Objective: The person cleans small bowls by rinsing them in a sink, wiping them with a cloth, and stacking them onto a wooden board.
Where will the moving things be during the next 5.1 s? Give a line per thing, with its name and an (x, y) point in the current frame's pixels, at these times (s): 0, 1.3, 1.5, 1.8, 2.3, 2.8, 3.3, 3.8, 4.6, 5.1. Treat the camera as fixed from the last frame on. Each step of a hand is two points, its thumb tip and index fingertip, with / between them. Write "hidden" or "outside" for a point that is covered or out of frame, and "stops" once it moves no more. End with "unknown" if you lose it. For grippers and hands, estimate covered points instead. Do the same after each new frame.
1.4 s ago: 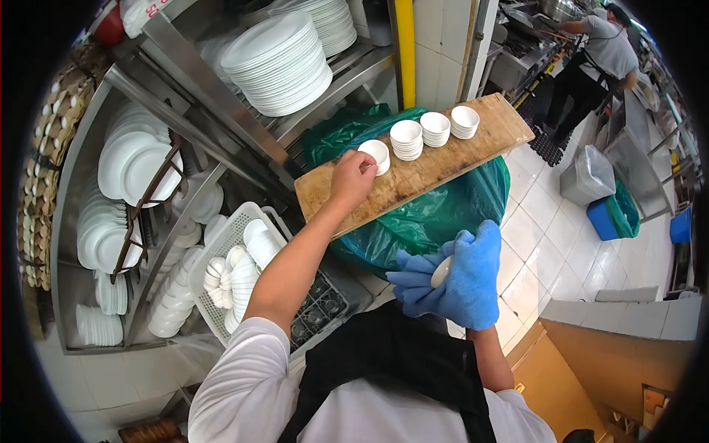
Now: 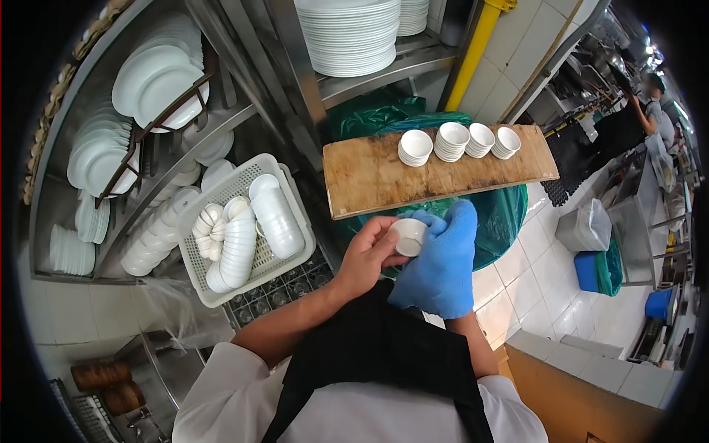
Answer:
blue cloth: (441, 266) (378, 287) (353, 275) (325, 275) (340, 268) (315, 232) (338, 244) (428, 259) (448, 281) (379, 273)
small white bowl: (409, 236) (416, 142) stops
small white bowl: hidden (226, 211) (226, 211) (232, 206) (212, 210) (238, 210) (286, 211) (365, 199) (370, 166) (370, 166)
left hand: (394, 229)/(402, 221) (253, 192)/(250, 185) (230, 206)/(229, 207) (242, 204)/(237, 204) (216, 208)/(219, 210) (289, 244)/(293, 237) (300, 219)/(300, 188) (357, 183)/(369, 183) (315, 173)/(308, 167) (248, 200)/(243, 200)
right hand: (434, 221)/(442, 213) (347, 286)/(338, 254) (345, 284)/(332, 243) (304, 281)/(295, 248) (323, 252)/(328, 228) (291, 235)/(284, 197) (310, 240)/(311, 220) (403, 241)/(409, 233) (390, 247)/(392, 235) (336, 246)/(337, 231)

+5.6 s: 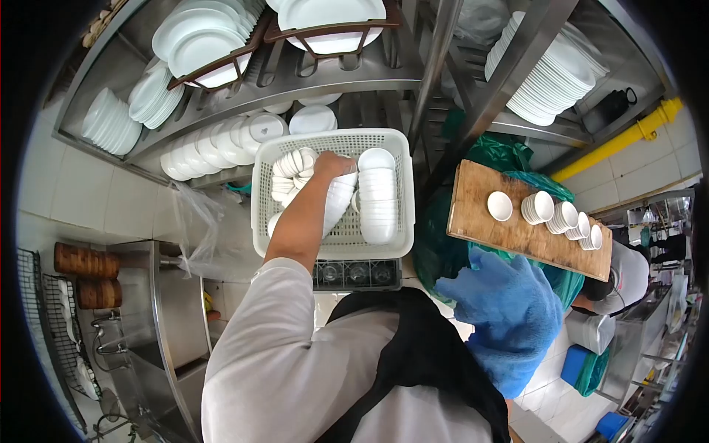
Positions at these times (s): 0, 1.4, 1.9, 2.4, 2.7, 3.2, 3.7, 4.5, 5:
blue cloth: (507, 316) (496, 261) (510, 270) (519, 299) (549, 329) (543, 341) (532, 320) (490, 309) (491, 314)
small white bowl: (345, 166) hidden (501, 243) (498, 252) (497, 230) (501, 204) stops
left hand: (354, 159)/(337, 163) (470, 252)/(468, 254) (498, 278)/(494, 226) (492, 244)/(497, 237) (494, 217)/(499, 213) (492, 189)/(490, 187) (435, 174)/(432, 156) (291, 195)/(291, 197) (291, 189)/(292, 192)
right hand: (481, 279)/(485, 261) (488, 245)/(499, 222) (480, 249)/(498, 239) (506, 278)/(513, 275) (559, 281)/(552, 286) (557, 294)/(546, 300) (519, 298)/(528, 292) (452, 284)/(455, 264) (446, 285)/(449, 264)

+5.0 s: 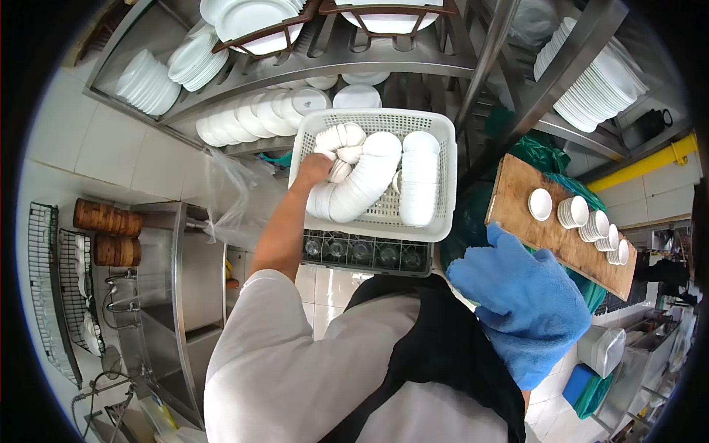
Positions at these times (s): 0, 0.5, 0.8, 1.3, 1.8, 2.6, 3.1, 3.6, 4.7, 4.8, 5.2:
blue cloth: (526, 305) (516, 310) (524, 315) (535, 291) (561, 283) (583, 333) (575, 364) (571, 346) (521, 308) (524, 308) (544, 293)
small white bowl: hidden hidden (324, 169) (432, 186) (553, 248) (544, 219) (544, 206) stops
small white bowl: hidden hidden hidden hidden hidden hidden hidden hidden (350, 143) (351, 142) (434, 179)
left hand: (332, 162)/(332, 166) (329, 176)/(328, 177) (328, 169)/(329, 168) (415, 180)/(419, 181) (552, 282)/(566, 243) (549, 207)/(548, 204) (549, 201)/(547, 175) (541, 228)/(548, 190) (353, 148)/(348, 145) (353, 142)/(348, 143) (423, 167)/(427, 170)
right hand: (487, 270)/(492, 249) (498, 280)/(502, 259) (502, 284)/(507, 263) (521, 286)/(530, 272) (544, 262)/(559, 259) (585, 308)/(597, 307) (582, 326)/(585, 337) (579, 303)/(580, 309) (516, 277)/(523, 259) (521, 275)/(528, 255) (550, 271)/(559, 245)

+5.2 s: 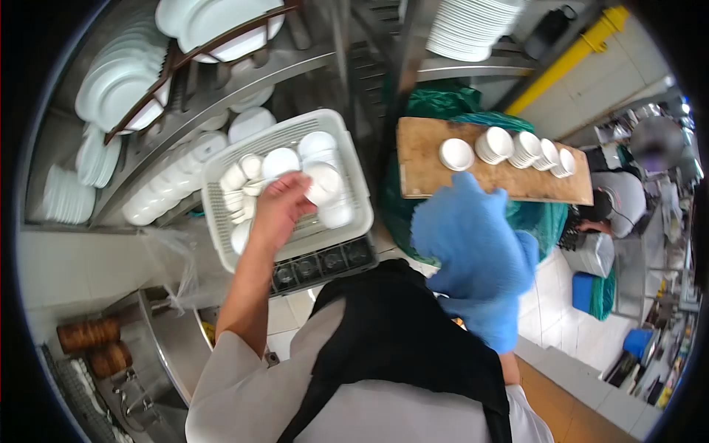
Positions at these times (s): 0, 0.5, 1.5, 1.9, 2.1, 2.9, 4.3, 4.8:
blue cloth: (474, 255) (504, 257) (557, 297) (534, 288) (527, 294) (431, 271) (484, 251) (556, 289)
small white bowl: (321, 183) (473, 228) (456, 153) stops
left hand: (305, 177)/(311, 177) (480, 263)/(480, 218) (460, 134)/(462, 132) (453, 136)/(444, 122) (404, 138)/(394, 121) (258, 183)/(256, 185) (453, 200)/(456, 186) (465, 138)/(465, 133)
right hand: (473, 228)/(472, 198) (478, 234)/(497, 228) (534, 270)/(550, 254) (508, 271)/(526, 245) (486, 274)/(495, 243) (410, 261)/(381, 229) (458, 228)/(465, 229) (547, 255)/(558, 263)

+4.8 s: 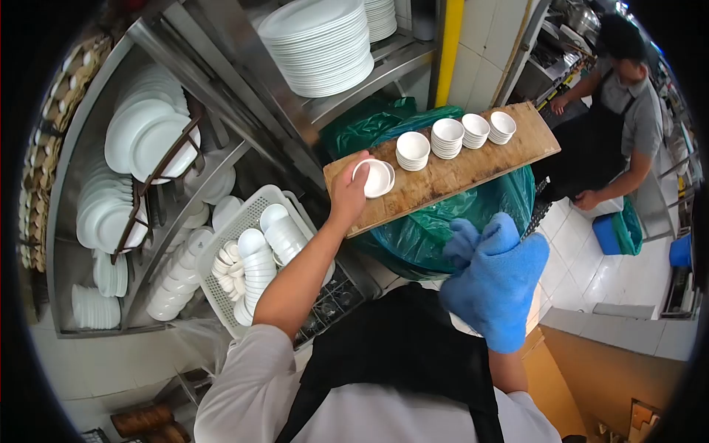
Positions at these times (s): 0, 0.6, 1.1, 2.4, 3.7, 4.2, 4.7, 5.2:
blue cloth: (496, 277) (515, 281) (439, 287) (303, 287) (492, 277) (510, 279) (437, 282) (353, 298)
small white bowl: (371, 178) (381, 176) (384, 172) (385, 173) (385, 173) hidden hidden hidden
small white bowl: hidden hidden hidden (277, 247) (374, 178) (379, 174) stops
left hand: (366, 163)/(371, 157) (391, 189)/(379, 150) (389, 192)/(359, 156) (251, 253)/(258, 250) (371, 165)/(371, 158) (386, 172)/(361, 145) (374, 191)/(343, 158) (234, 268)/(235, 262)
right hand: (470, 244)/(486, 247) (483, 249)/(505, 253) (392, 274)/(401, 262) (301, 244)/(280, 222) (459, 234)/(469, 247) (497, 229)/(496, 241) (397, 283)/(395, 246) (326, 295)/(303, 265)

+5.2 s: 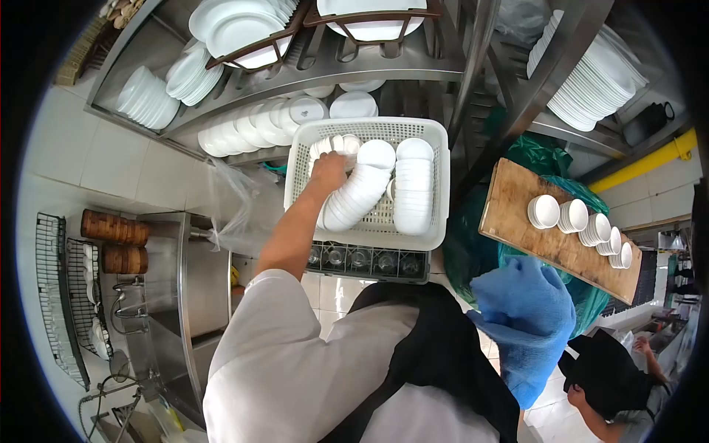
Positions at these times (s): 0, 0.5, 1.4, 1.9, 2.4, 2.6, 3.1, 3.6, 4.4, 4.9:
blue cloth: (527, 321) (499, 299) (529, 316) (561, 342) (567, 358) (556, 351) (548, 327) (517, 310) (545, 290) (553, 312)
small white bowl: hidden (342, 152) (474, 237) (546, 296) (552, 211) stops
small white bowl: hidden hidden hidden hidden hidden hidden hidden (330, 177) (540, 260) (543, 255)
left hand: (341, 163)/(345, 159) (349, 152)/(349, 152) (537, 273)/(541, 231) (536, 277)/(543, 274) (542, 218)/(550, 215) (535, 225)/(545, 216) (346, 161)/(343, 159) (326, 174)/(324, 176) (529, 270)/(536, 264) (548, 261)/(548, 238)
right hand: (493, 294)/(508, 259) (471, 269)/(479, 241) (528, 250)/(538, 258) (579, 296)/(575, 303) (592, 324)/(588, 332) (584, 309)/(583, 320) (522, 296)/(570, 267) (496, 291)/(542, 247) (546, 251)/(561, 229) (550, 275)/(560, 266)

